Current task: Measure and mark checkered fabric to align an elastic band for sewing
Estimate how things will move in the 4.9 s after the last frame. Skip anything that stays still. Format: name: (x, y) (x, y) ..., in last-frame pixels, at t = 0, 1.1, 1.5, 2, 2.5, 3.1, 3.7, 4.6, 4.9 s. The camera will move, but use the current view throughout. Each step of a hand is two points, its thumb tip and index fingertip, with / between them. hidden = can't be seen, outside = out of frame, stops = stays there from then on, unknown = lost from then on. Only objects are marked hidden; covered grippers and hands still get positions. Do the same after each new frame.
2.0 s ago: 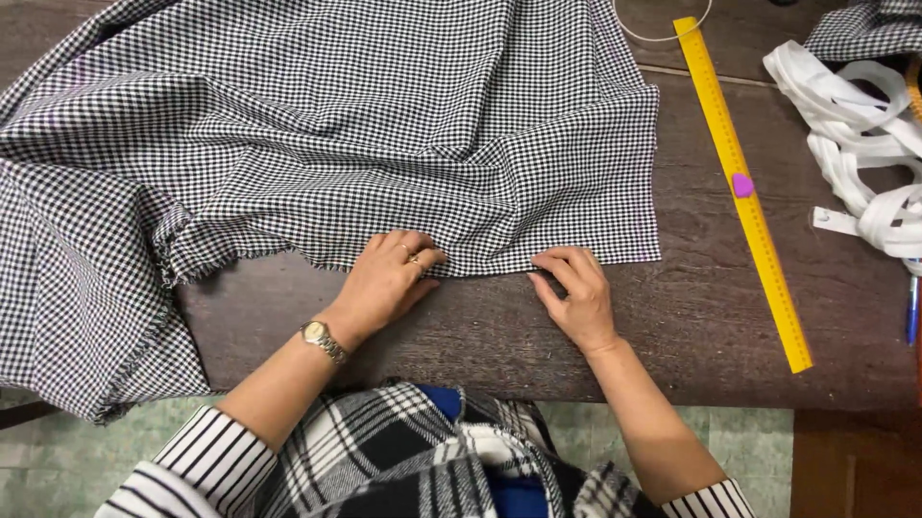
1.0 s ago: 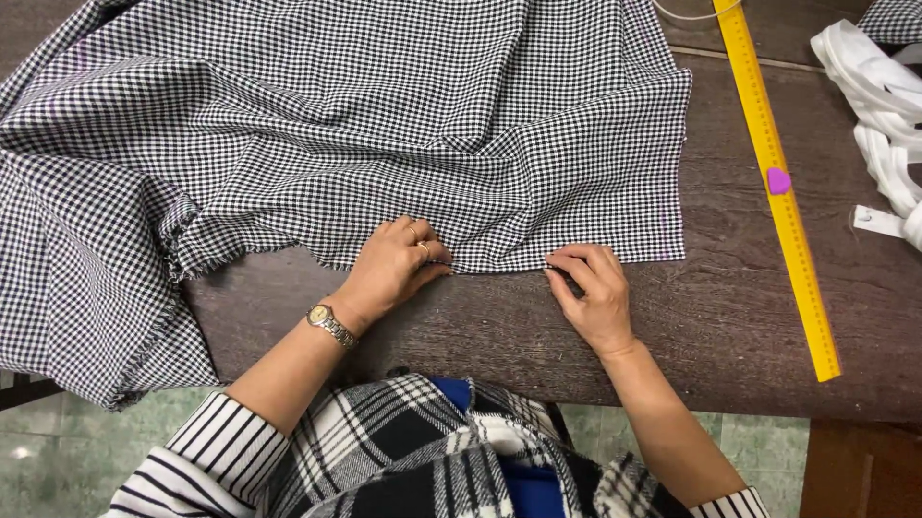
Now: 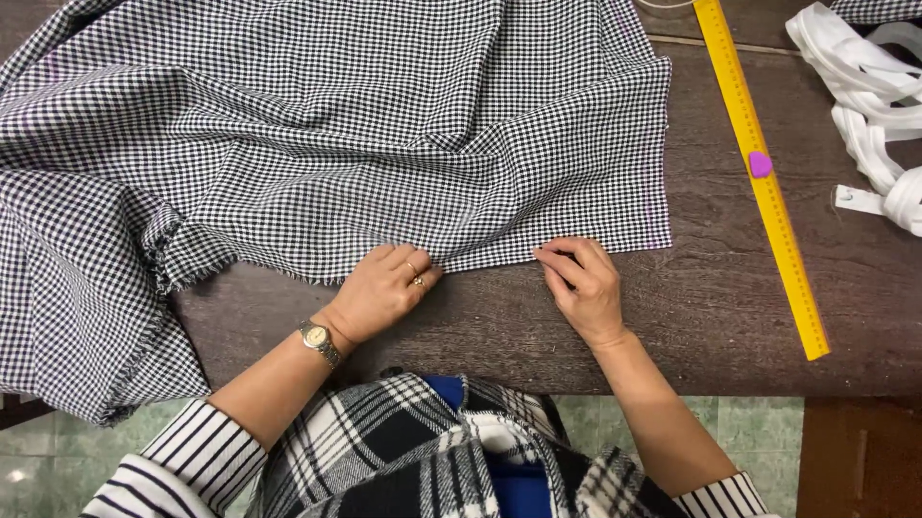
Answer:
left hand: (431, 275)/(428, 278) (452, 307)/(474, 277) (447, 308)/(479, 266) (499, 288)/(516, 267) (532, 329)/(550, 260) (343, 289)/(344, 273) (341, 283)/(339, 269) stops
right hand: (548, 260)/(536, 255) (526, 287)/(528, 251) (573, 272)/(587, 234) (652, 255)/(675, 222) (586, 242)/(624, 202) (455, 293)/(455, 279) (456, 285)/(455, 278) stops

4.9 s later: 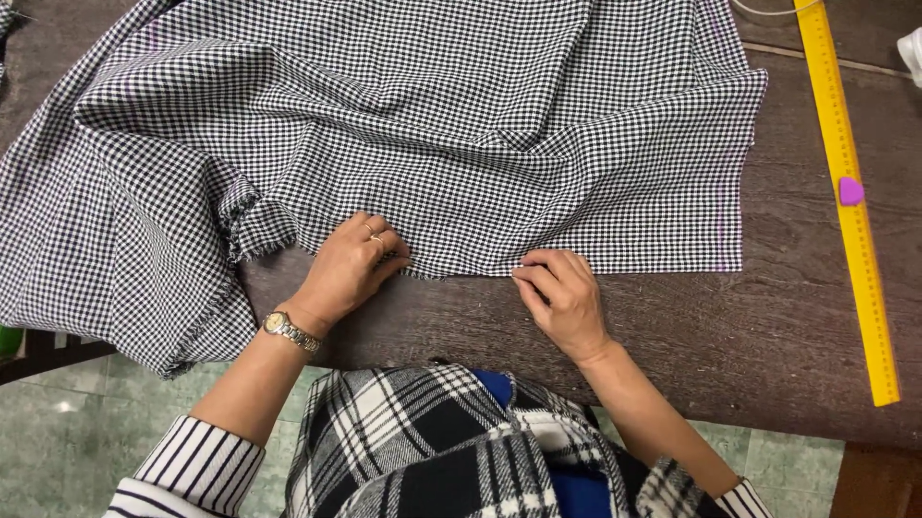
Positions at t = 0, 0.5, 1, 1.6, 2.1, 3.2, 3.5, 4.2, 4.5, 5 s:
left hand: (405, 263)/(400, 256) (401, 252)/(395, 253) (402, 253)/(397, 253) (402, 263)/(402, 265) (406, 299)/(417, 281) (493, 334)/(509, 271) (449, 335)/(454, 270) (468, 326)/(480, 267) (469, 321)/(481, 264) unknown
right hand: (517, 277)/(517, 275) (516, 277)/(518, 274) (517, 275)/(517, 275) (517, 275)/(517, 273) (496, 292)/(485, 270) (523, 302)/(525, 256) (523, 302)/(527, 257) (650, 289)/(677, 247) (751, 274)/(767, 245) outside

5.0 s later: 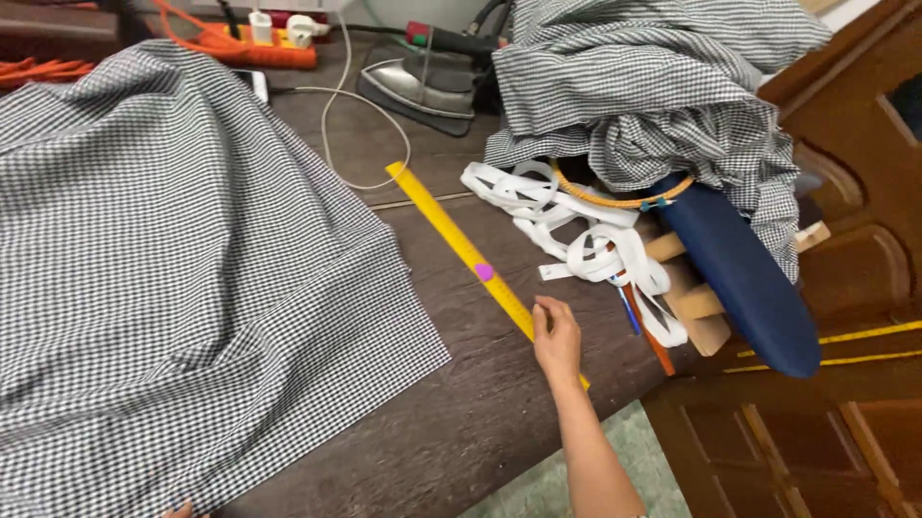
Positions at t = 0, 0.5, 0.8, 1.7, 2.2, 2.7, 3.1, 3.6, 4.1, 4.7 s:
long white elastic band: (576, 237) (584, 241) (592, 241) (595, 267) (581, 247) (668, 244) (590, 428) (479, 491) outside outside
right hand: (539, 309)/(535, 300) (569, 289)/(563, 277) (571, 279)/(574, 281) (578, 307)/(590, 268) (566, 259)/(584, 205) (682, 224)/(680, 213) (692, 402)/(684, 388) (504, 471)/(474, 460) outside (442, 402)/(440, 394)

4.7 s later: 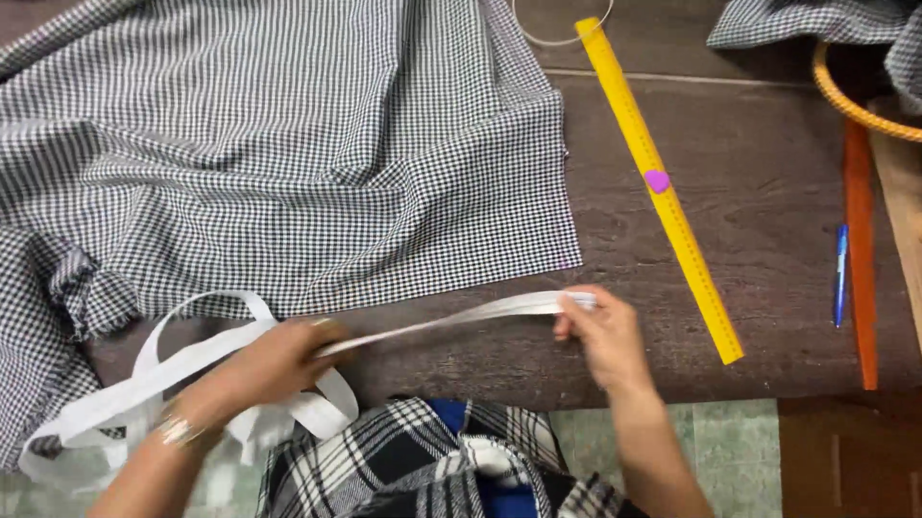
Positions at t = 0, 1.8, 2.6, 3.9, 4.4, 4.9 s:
long white elastic band: (216, 360) (191, 246) (173, 230) (184, 236) stops
left hand: (337, 365)/(343, 363) (125, 89)/(123, 85) (410, 335)/(420, 324) (410, 322)/(426, 313) (403, 318)/(421, 310) (400, 315)/(419, 306)
right hand: (562, 303)/(562, 295) (541, 310)/(532, 305) (529, 294)/(533, 292) (533, 286)/(544, 292) (531, 286)/(536, 288) (529, 289)/(531, 287)

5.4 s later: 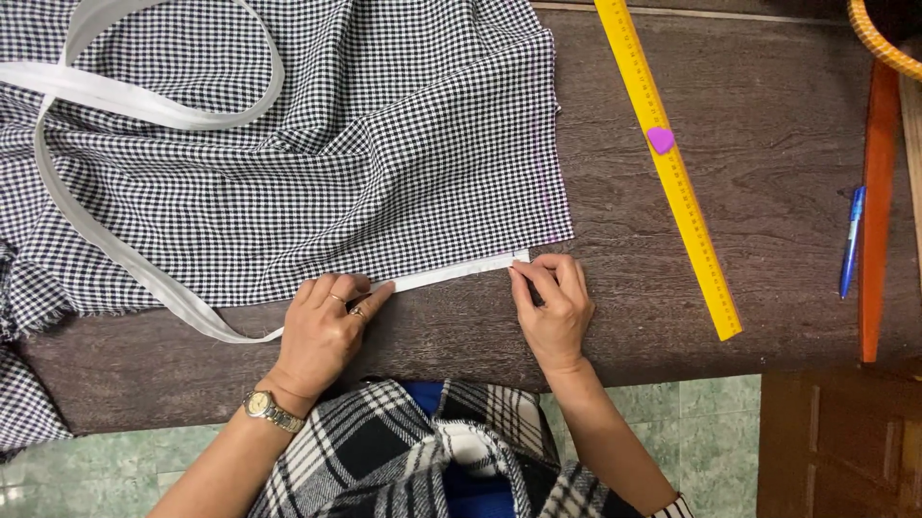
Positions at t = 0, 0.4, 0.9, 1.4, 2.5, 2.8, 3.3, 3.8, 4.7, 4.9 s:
right hand: (514, 267)/(516, 266) (514, 266)/(517, 267) (511, 265)/(518, 270) (509, 265)/(514, 252) (506, 265)/(508, 254) (505, 266)/(510, 258) (505, 267)/(509, 262) (504, 267)/(503, 266) (504, 265)/(499, 258) (504, 265)/(499, 257)

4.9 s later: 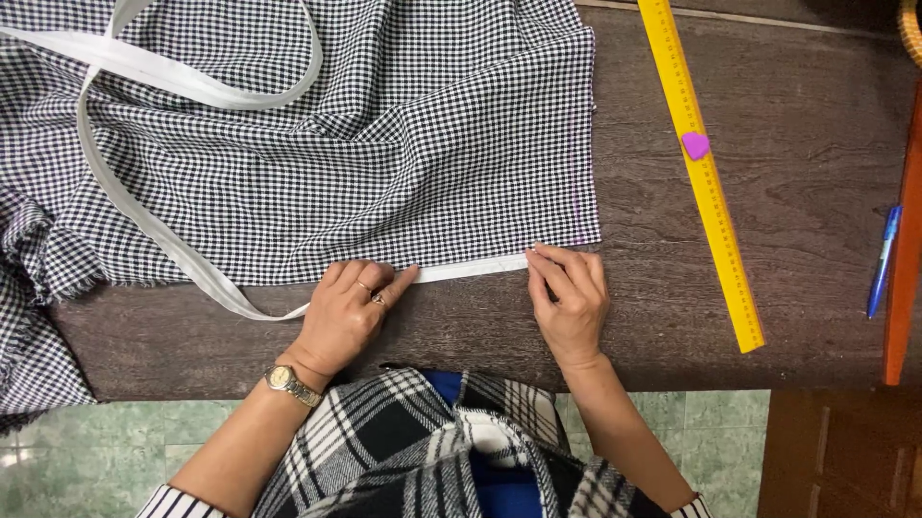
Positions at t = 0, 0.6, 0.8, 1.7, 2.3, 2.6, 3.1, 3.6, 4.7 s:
left hand: (391, 289)/(411, 275) (400, 296)/(416, 282) (404, 296)/(421, 281) (406, 294)/(420, 279) (462, 295)/(487, 255) (479, 304)/(498, 253) (491, 317)/(509, 250) (492, 322)/(512, 249) (484, 305)/(507, 256)

